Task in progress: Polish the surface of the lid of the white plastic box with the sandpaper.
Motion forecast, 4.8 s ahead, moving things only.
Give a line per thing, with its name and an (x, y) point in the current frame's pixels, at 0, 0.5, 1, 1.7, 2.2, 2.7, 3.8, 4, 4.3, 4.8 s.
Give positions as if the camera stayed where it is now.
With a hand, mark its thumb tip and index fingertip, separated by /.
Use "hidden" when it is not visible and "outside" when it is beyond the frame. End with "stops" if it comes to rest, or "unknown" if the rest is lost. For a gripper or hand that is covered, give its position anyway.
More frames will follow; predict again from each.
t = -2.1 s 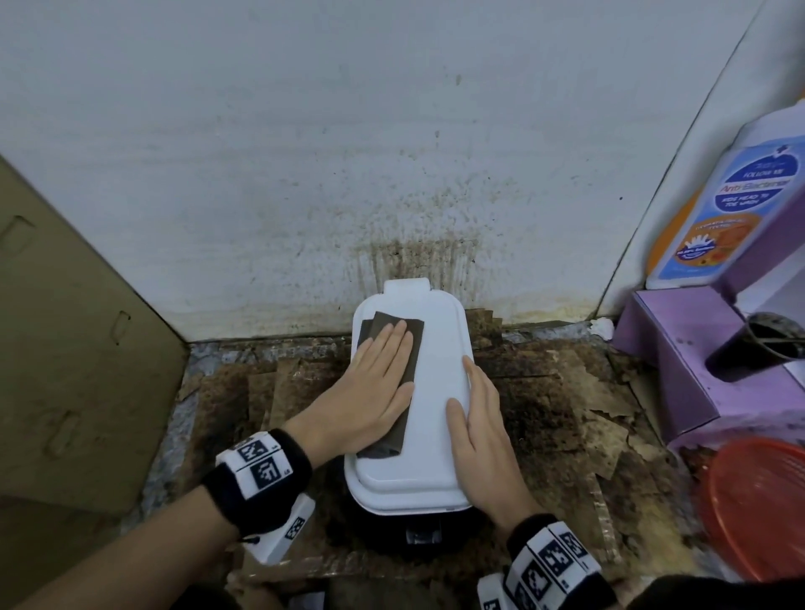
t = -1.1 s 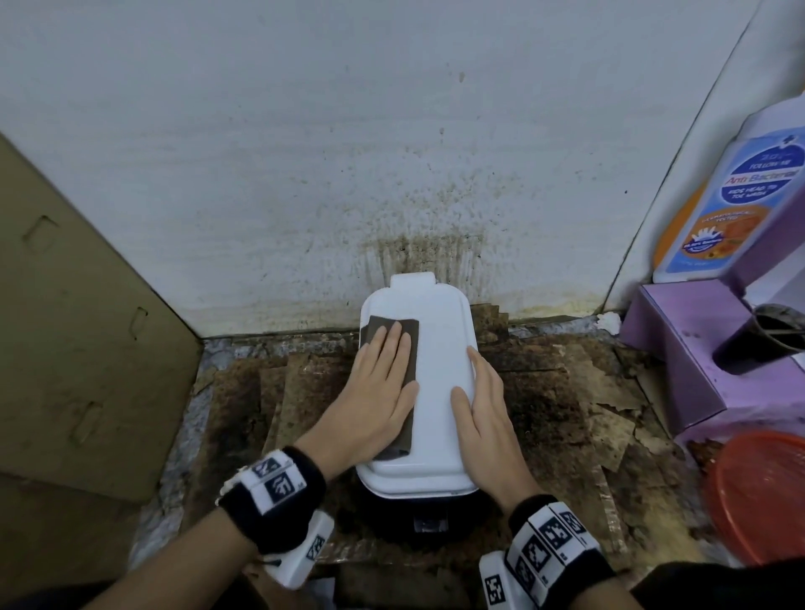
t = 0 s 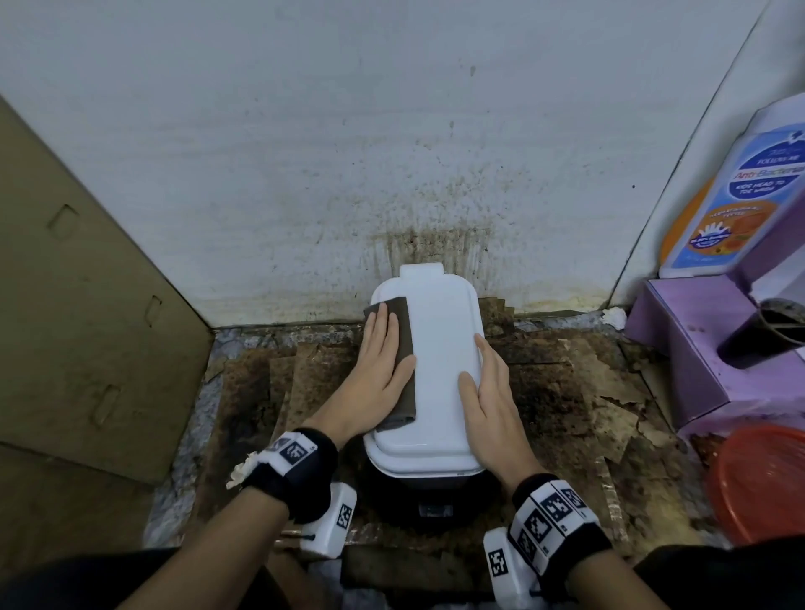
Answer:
folded dark sandpaper: (391, 362) (394, 401) (392, 382) (449, 400) (443, 399) (449, 388) (464, 354) (466, 405) (464, 387) (463, 336)
left hand: (417, 356)/(393, 312) (410, 387)/(396, 341) (408, 368)/(395, 326) (487, 400)/(469, 361) (396, 381)/(380, 347) (395, 383)/(377, 347) (403, 387)/(380, 352) stops
right hand: (465, 372)/(477, 335) (466, 371)/(478, 334) (466, 370)/(477, 335) (513, 348)/(485, 334) (449, 372)/(459, 334) (424, 375)/(447, 330) (439, 349)/(461, 306) (446, 399)/(470, 347) (444, 382)/(463, 331) (441, 335)/(455, 293)

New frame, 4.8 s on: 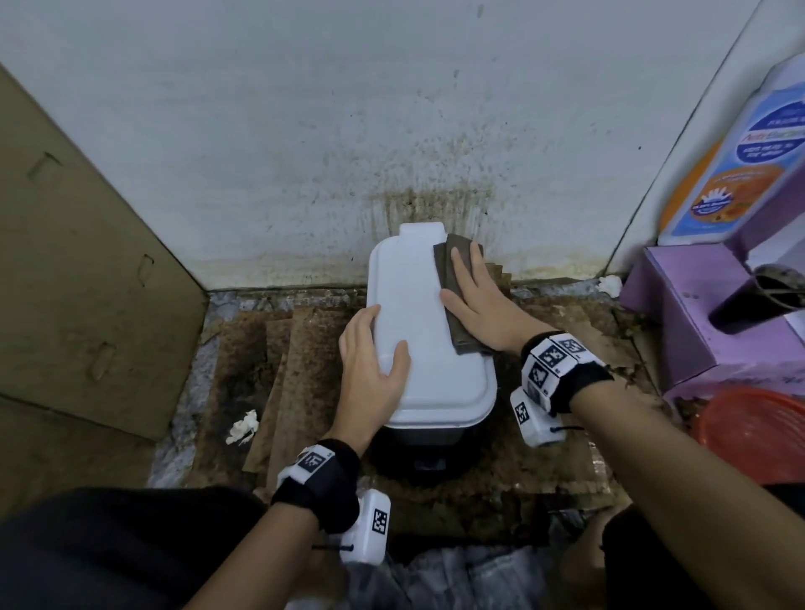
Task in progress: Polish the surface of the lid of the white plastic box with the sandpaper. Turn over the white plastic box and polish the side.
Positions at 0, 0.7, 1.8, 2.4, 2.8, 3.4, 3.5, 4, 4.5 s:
white plastic box with lid: (428, 327) (428, 327) (428, 327) (428, 327) (428, 327) (367, 327) (361, 328) stops
folded dark sandpaper: (462, 294) (456, 360) (462, 363) (480, 384) (485, 376) (426, 362) (426, 364) (358, 361) (394, 382)
left hand: (402, 343)/(381, 310) (398, 341)/(376, 309) (392, 334)/(381, 309) (403, 340)/(379, 307) (452, 342)/(431, 301) (363, 333)/(353, 297) (350, 329)/(347, 298) (333, 323)/(311, 293) (317, 329)/(292, 296)
right hand: (439, 293)/(455, 252) (435, 351)/(463, 304) (457, 358)/(472, 317) (495, 338)/(492, 320) (496, 339)/(484, 325) (438, 335)/(414, 330) (440, 337)/(423, 327) (361, 349)/(365, 317) (391, 369)/(402, 344)

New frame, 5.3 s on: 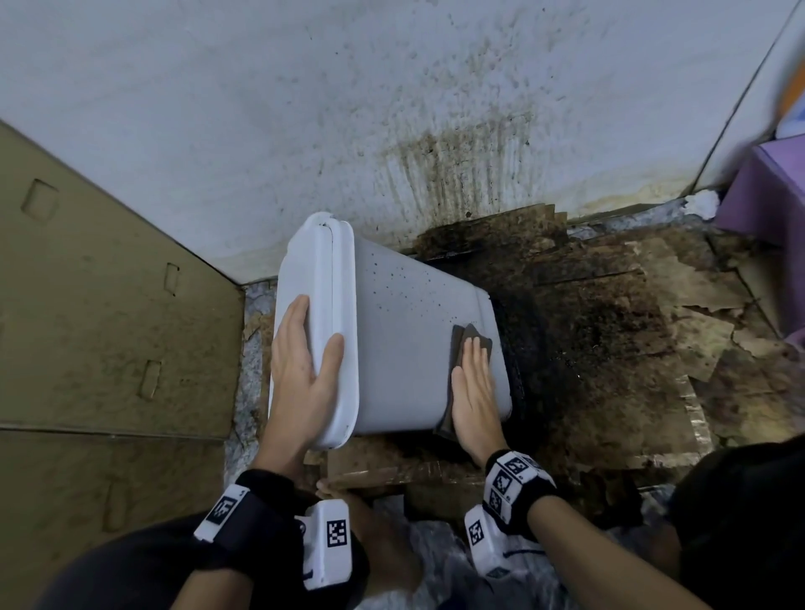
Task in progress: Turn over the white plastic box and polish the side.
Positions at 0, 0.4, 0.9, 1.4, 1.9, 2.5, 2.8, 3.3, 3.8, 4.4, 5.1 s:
folded dark sandpaper: (467, 381) (407, 382) (477, 388) (435, 376) (463, 383) (483, 382) (443, 380) (454, 380) (443, 386) (414, 386) (438, 386)
right hand: (460, 370)/(470, 340) (406, 381)/(408, 336) (468, 379)/(487, 356) (428, 364)/(437, 330) (456, 368)/(472, 347) (480, 369)/(490, 350) (433, 369)/(449, 338) (453, 378)/(459, 342) (432, 390)/(445, 351) (409, 375)/(420, 334) (433, 362)/(452, 330)

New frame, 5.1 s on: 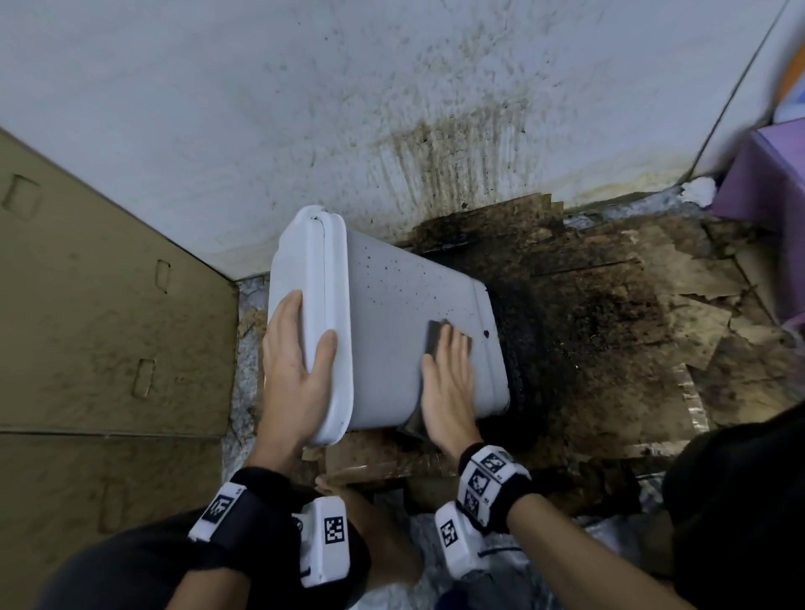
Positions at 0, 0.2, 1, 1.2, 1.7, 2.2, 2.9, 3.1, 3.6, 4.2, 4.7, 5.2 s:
folded dark sandpaper: (436, 380) (394, 376) (437, 381) (402, 377) (374, 319) (470, 329) (432, 315) (467, 319) (408, 344) (467, 360) (390, 364) (472, 369)
right hand: (431, 355)/(449, 322) (383, 362)/(395, 318) (430, 358)/(448, 326) (390, 368)/(400, 323) (355, 302)/(362, 258) (452, 309)/(465, 283) (415, 296)/(418, 262) (456, 302)/(465, 279) (393, 317)/(407, 285) (458, 336)/(469, 312) (377, 345)/(376, 301) (462, 346)/(479, 324)

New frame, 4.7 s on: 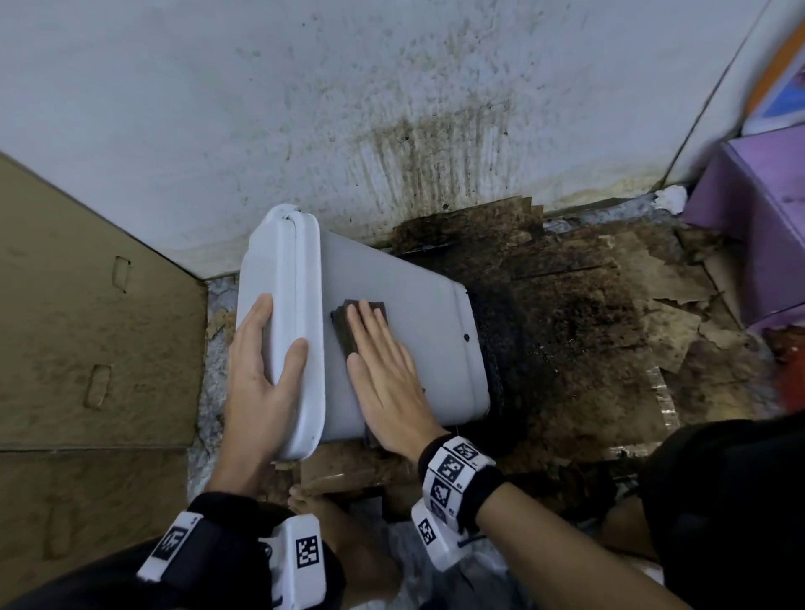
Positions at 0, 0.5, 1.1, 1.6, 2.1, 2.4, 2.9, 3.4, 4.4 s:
folded dark sandpaper: (370, 372) (453, 375) (377, 372) (443, 370) (390, 371) (455, 373) (370, 373) (458, 390) (357, 375)
right hand: (357, 352)/(356, 305) (444, 351)/(461, 328) (367, 360)/(374, 315) (431, 352)/(445, 321) (382, 360)/(381, 315) (449, 357)/(460, 328) (361, 360)/(364, 313) (456, 372)/(470, 342) (350, 363)/(355, 314)

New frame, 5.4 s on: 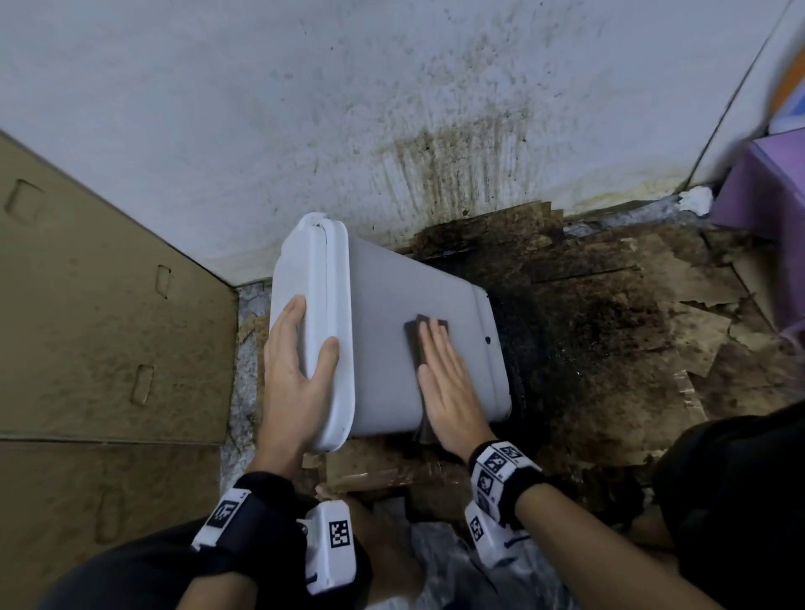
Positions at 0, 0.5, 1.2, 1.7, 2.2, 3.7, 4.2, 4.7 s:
white plastic box with lid: (384, 336) (386, 335) (390, 335) (393, 329) (420, 321) (471, 317) (464, 318) (472, 331)
folded dark sandpaper: (433, 377) (401, 375) (439, 384) (454, 365) (493, 360) (545, 303) (560, 234) (603, 299)
left hand: (329, 340)/(302, 301) (333, 340)/(306, 299) (343, 336)/(314, 294) (383, 326)/(350, 281) (458, 298)/(441, 255) (418, 321)/(397, 315) (425, 366)/(406, 368) (385, 333)/(377, 310)
right hand: (425, 365)/(428, 325) (391, 364)/(399, 320) (425, 361)/(446, 328) (471, 336)/(461, 315) (494, 322)/(501, 277) (522, 266)/(578, 238) (537, 207)/(558, 179) (598, 271)/(642, 262)

